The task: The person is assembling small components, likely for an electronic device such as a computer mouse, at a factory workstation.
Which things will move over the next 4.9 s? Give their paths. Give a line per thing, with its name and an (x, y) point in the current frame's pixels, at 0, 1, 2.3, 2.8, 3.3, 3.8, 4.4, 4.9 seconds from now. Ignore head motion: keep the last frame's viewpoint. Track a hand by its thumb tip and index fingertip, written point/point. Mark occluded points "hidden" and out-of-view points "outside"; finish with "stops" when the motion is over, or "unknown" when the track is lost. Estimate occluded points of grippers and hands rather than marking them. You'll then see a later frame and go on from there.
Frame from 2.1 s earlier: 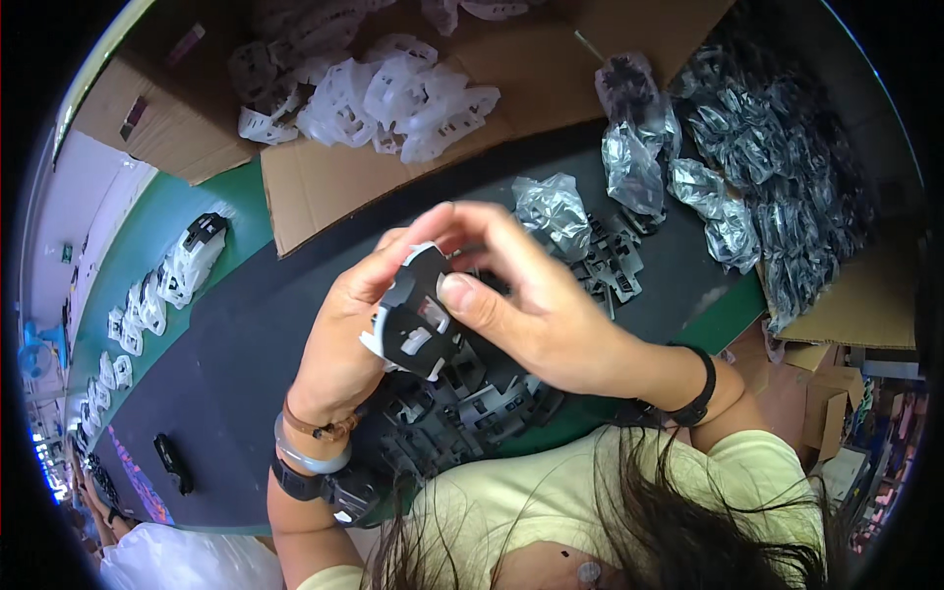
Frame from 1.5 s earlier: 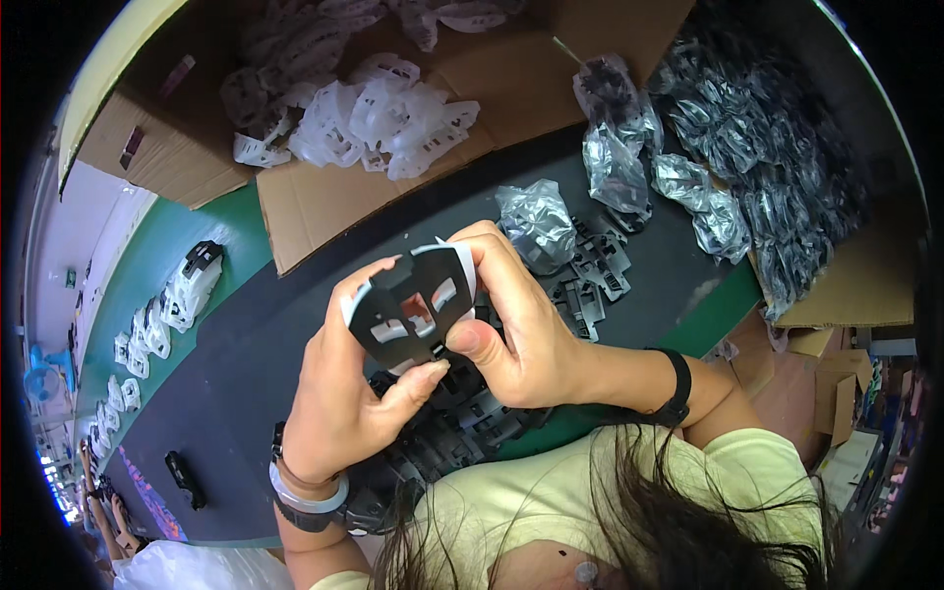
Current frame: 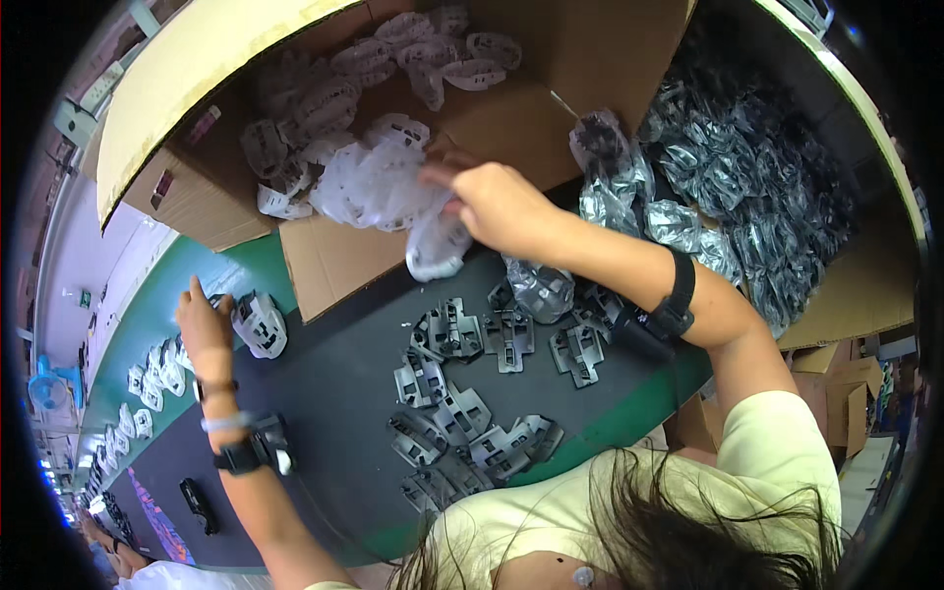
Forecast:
white plastic mouse shell: (438, 243) (408, 341) (431, 331) (437, 350) (447, 331) (463, 329) (439, 341) (253, 300)
black mouse button cover: hidden (438, 307) (423, 324) (446, 357) (443, 325) (444, 318) (429, 335) (249, 272)
left hand: (215, 287)/(189, 277) (413, 344)/(382, 299) (443, 378)/(397, 299) (420, 389)/(416, 306) (436, 368)/(418, 296) (439, 364)/(411, 296) (377, 311)/(418, 305) (232, 252)/(225, 250)
right hand: (451, 212)/(427, 178) (446, 334)/(473, 311) (463, 363)/(470, 271) (460, 382)/(438, 331) (469, 361)/(450, 276) (471, 353)/(456, 271) (444, 323)/(434, 278) (556, 415)/(544, 376)

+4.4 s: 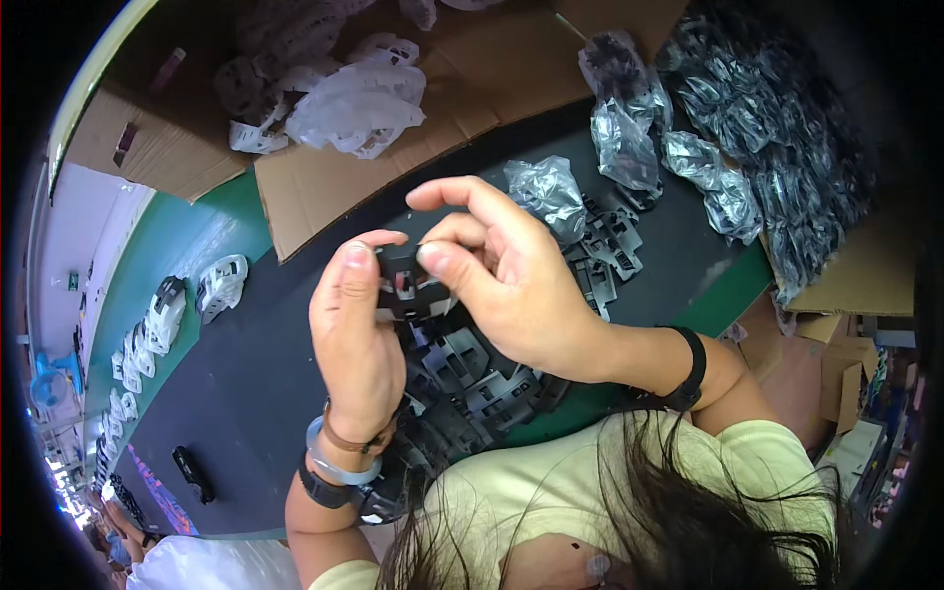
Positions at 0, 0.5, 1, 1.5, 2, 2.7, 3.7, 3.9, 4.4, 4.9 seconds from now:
white plastic mouse shell: (409, 286) (226, 254) (178, 300) stops
black mouse button cover: (407, 277) (221, 224) (172, 278) stops
white plastic mouse shell: hidden hidden (307, 156) (340, 216) (414, 278) (431, 269) (430, 314) (238, 250) (226, 267) (226, 267)
black mouse button cover: hidden (543, 388) (548, 356) (554, 325) (536, 325) (420, 284) (430, 337) (221, 234) (217, 244) (217, 244)
white plastic mouse shell: hidden hidden hidden hidden (283, 201) (283, 201) (283, 201) (283, 201) (253, 218) (392, 360)
black mouse button cover: hidden hidden hidden hidden hidden hidden hidden (454, 351) (475, 370) (454, 343)
left hand: (349, 250)/(399, 242) (206, 206)/(200, 204) (274, 183)/(285, 177) (299, 256)/(328, 245) (421, 356)/(429, 252) (446, 343)/(408, 245) (437, 360)/(431, 289) (187, 224)/(219, 219) (292, 226)/(272, 195) (448, 392)/(415, 286)
right hand: (429, 261)/(416, 208) (561, 369)/(548, 323) (565, 352)/(568, 326) (572, 330)/(551, 283) (549, 273)/(510, 192) (466, 319)/(446, 214) (458, 348)/(424, 296) (509, 331)/(496, 244) (483, 372)/(490, 350) (486, 302)/(476, 255)

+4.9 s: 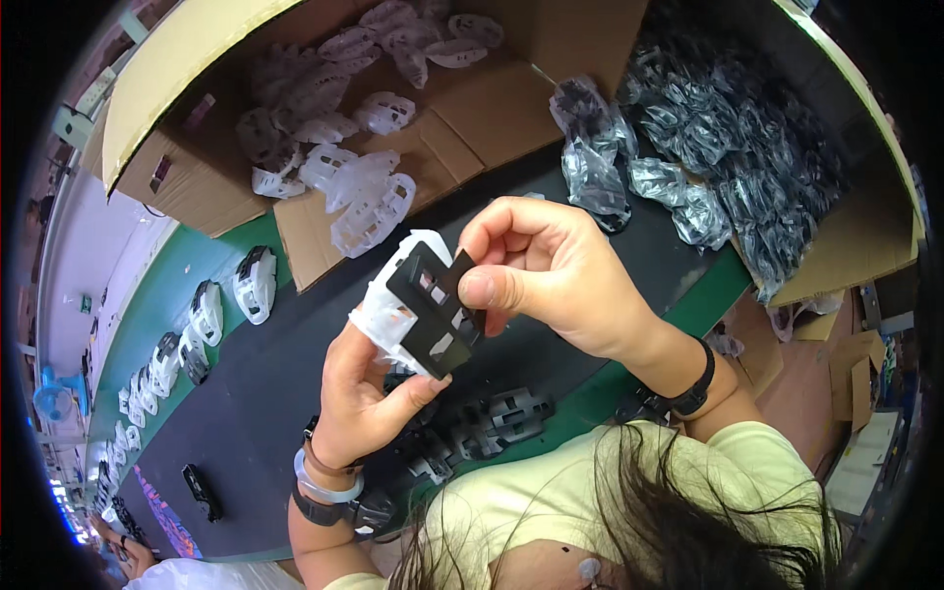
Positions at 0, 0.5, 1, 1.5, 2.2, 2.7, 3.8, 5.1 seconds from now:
white plastic mouse shell: (392, 299) (420, 268) (429, 240) (430, 244) (423, 254) (432, 266) (406, 285) (244, 277)
black mouse button cover: (438, 310) (457, 276) (454, 276) (442, 300) (432, 274) (424, 290) (412, 303) (240, 256)
white plastic mouse shell: hidden hidden (374, 213) (374, 213) (374, 213) (374, 213) (374, 213) (370, 292)
left hand: (443, 383)/(413, 297) (448, 355)/(412, 252) (452, 357)/(415, 261) (433, 359)/(416, 279) (419, 332)/(411, 267) (442, 336)/(401, 267) (370, 317)/(405, 284) (360, 296)/(355, 282)
right hand: (463, 288)/(457, 260) (460, 282)/(448, 227) (480, 265)/(476, 206) (467, 277)/(456, 253) (457, 298)/(424, 240) (464, 318)/(452, 242) (438, 313)/(406, 284) (485, 265)/(472, 249)

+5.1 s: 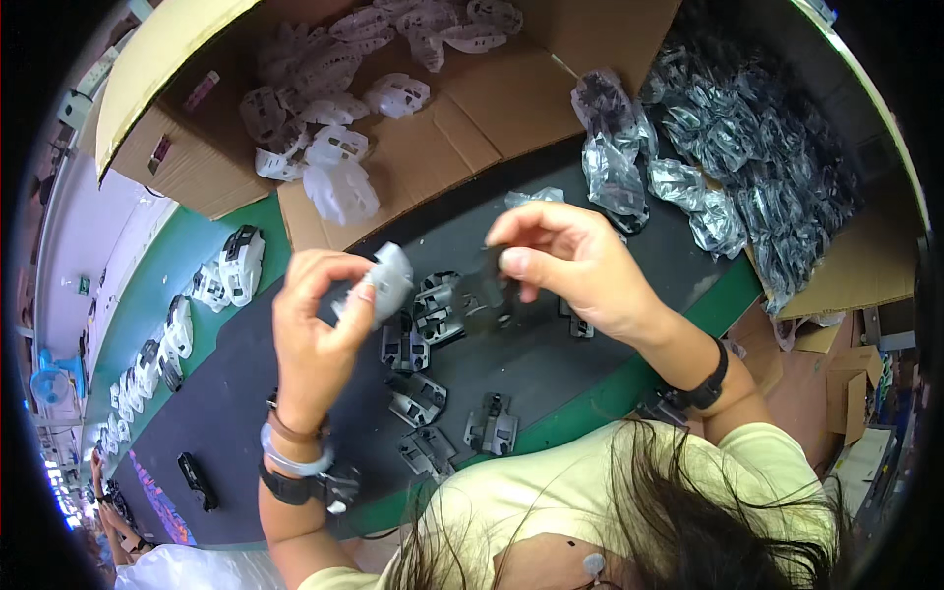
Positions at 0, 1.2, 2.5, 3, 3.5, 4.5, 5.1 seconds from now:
white plastic mouse shell: (379, 288) (443, 268) (255, 262) (228, 282) stops
black mouse button cover: (484, 295) (425, 282) (236, 245) (228, 255) (219, 266) stops
white plastic mouse shell: (341, 192) (341, 192) (341, 192) (346, 246) (382, 262) (437, 259) (438, 272)
black mouse button cover: (491, 425) (491, 425) (529, 383) (545, 336) (429, 274) (431, 272) (452, 296)
left hand: (366, 291)/(361, 275) (420, 319)/(389, 220) (248, 261)/(254, 225) (329, 270)/(326, 208) (439, 309)/(353, 224) (444, 308)/(415, 239) (433, 319)/(429, 267)
right hand: (505, 264)/(491, 246) (452, 304)/(451, 243) (543, 379)/(542, 363) (559, 359)/(570, 302) (456, 272)/(447, 268) (454, 297)/(443, 210) (448, 280)/(432, 244)

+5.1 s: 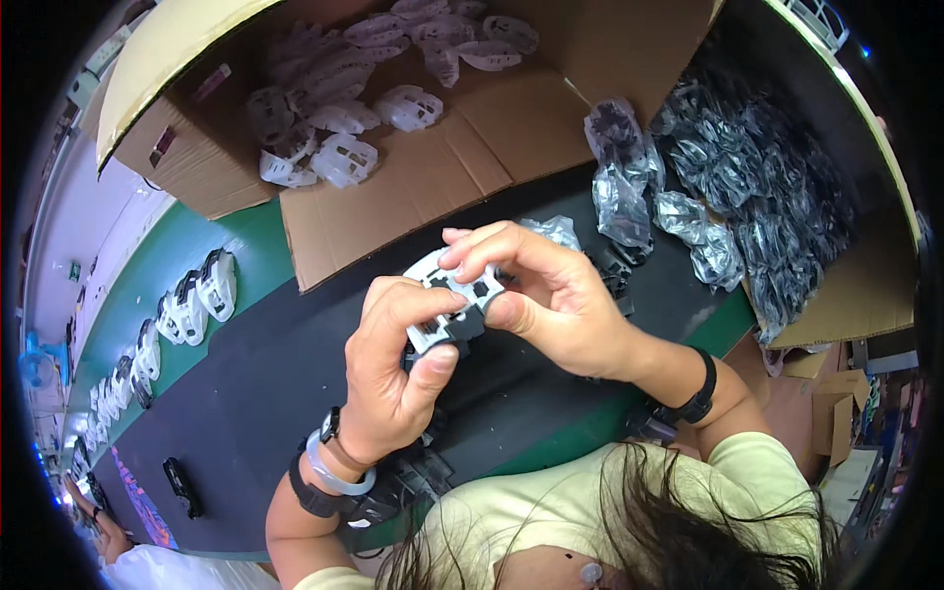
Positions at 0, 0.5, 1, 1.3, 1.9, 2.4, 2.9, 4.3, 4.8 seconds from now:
white plastic mouse shell: (450, 299) (257, 304) (257, 304) (257, 304) (257, 304) (266, 306) (226, 316) stops
black mouse button cover: (457, 322) (244, 290) (244, 290) (244, 290) (244, 290) (243, 305) (211, 307) stops
large cardboard box: (406, 121) (406, 121) (372, 69) (415, 75) (371, 74) (373, 113) stops
bunch of white mouse shells: (369, 86) (369, 86) (369, 86) (369, 86) (369, 86) (369, 86) (342, 165) (392, 188) (373, 293)
left hand: (458, 354)/(452, 300) (218, 265)/(208, 263) (418, 235)/(427, 196) (417, 232)/(418, 192) (452, 278)/(459, 249) (264, 298)/(226, 295) (217, 257)/(180, 245) (295, 163)/(320, 160) (269, 289)/(260, 261)
right hand: (475, 316)/(458, 278) (525, 73)/outside outside (739, 281)/(647, 147) outside (439, 56)/outside (371, 135)/(376, 94) (370, 109)/(367, 110) (270, 238)/(256, 241)

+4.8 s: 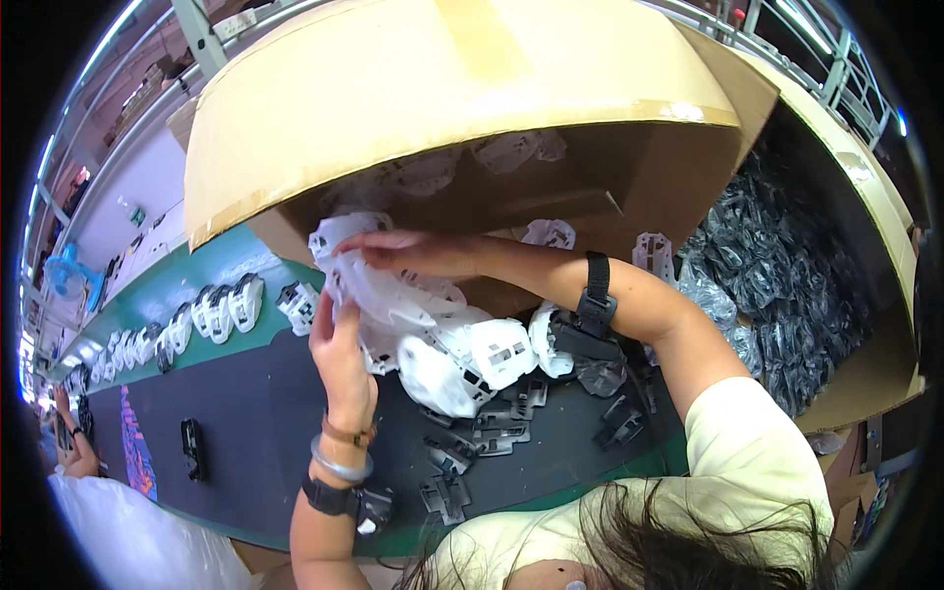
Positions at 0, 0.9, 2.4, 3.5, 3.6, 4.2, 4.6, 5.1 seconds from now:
bunch of white mouse shells: (435, 332) (401, 392) stops
white plastic mouse shell: hidden hidden (530, 250) (647, 265) stops
white plastic mouse shell: hidden hidden hidden (406, 377) (403, 388) (506, 377) (478, 382) (486, 390)
black mouse button cover: hidden hidden hidden hidden hidden (541, 381) (481, 394) (471, 390)
left hand: (349, 300)/(343, 275) (425, 510)/(476, 482) (209, 433)/(200, 415) (359, 404)/(349, 344) (361, 410)/(355, 349) (476, 439)/(473, 339) (455, 415)/(439, 355) (444, 413)/(432, 352)
right hand: (365, 257)/(344, 256) (372, 257)/(392, 232) (560, 256)/(535, 218) (605, 441)/(579, 427) (597, 446)/(563, 433) (578, 379)/(574, 351) (518, 390)/(528, 318) (510, 418)/(505, 369)

